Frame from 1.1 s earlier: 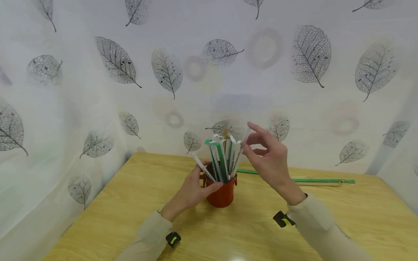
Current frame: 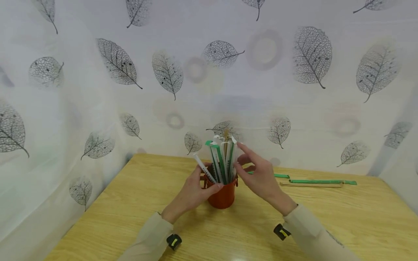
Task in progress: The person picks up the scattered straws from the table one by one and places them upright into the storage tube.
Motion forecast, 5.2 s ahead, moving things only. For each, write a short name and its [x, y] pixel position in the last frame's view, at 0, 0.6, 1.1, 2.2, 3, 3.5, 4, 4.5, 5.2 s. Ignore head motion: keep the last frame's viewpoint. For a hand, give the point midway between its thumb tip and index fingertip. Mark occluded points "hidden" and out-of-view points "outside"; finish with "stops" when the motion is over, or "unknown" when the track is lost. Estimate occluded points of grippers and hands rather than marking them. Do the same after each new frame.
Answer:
white paper-wrapped straw: [231, 169] [215, 174] stops
green paper-wrapped straw: [278, 175] [278, 175] [278, 175] [262, 175] [265, 175] [272, 175] [302, 185] [303, 192] [303, 192]
right hand: [237, 155] [280, 166] [282, 175] [283, 178] [290, 174] [303, 167] [315, 153] [312, 163] [312, 168]

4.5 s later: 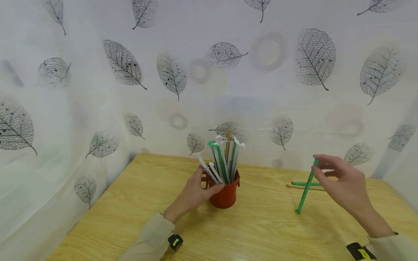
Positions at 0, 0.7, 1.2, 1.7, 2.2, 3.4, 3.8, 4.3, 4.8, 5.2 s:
green paper-wrapped straw: [308, 186] [306, 186] [301, 185] [281, 158] [259, 142] [238, 161] [237, 165] [236, 167] [237, 162] [237, 162]
right hand: [315, 164] [315, 170] [308, 169] [289, 141] [268, 123] [240, 146] [238, 153] [238, 158] [267, 166] [292, 181]

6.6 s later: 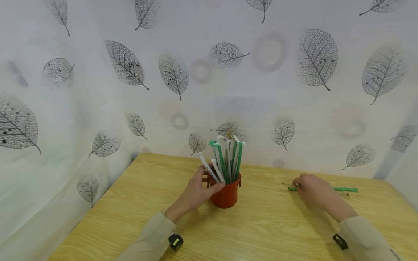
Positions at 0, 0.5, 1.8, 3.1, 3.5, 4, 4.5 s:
brown paper-wrapped straw: [315, 190] [292, 178] [277, 165] [241, 154] [237, 166] [228, 162] [228, 162]
right hand: [294, 189] [288, 177] [281, 147] [245, 137] [238, 155] [238, 162] [249, 160]

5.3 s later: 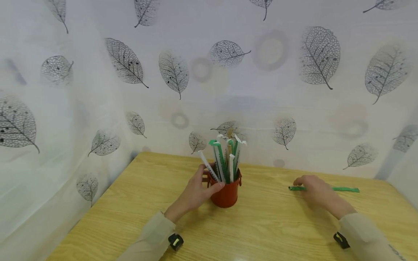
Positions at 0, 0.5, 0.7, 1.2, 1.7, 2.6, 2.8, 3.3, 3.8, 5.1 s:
green paper-wrapped straw: [333, 188] [326, 189] [326, 189] [318, 189] [304, 185] [287, 175] [282, 170] [265, 146] [245, 156] [236, 166]
right hand: [298, 189] [300, 191] [299, 193] [295, 196] [285, 176] [291, 152] [288, 144] [277, 123] [250, 138] [243, 160]

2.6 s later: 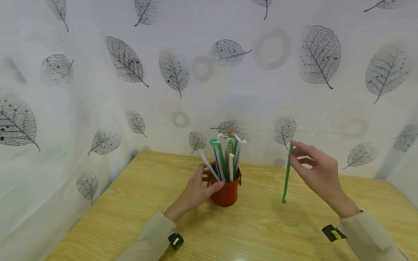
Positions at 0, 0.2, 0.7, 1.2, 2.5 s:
green paper-wrapped straw: [287, 173] [282, 169] [266, 145] [245, 155] [237, 165]
right hand: [292, 151] [288, 143] [278, 122] [250, 138] [243, 160]

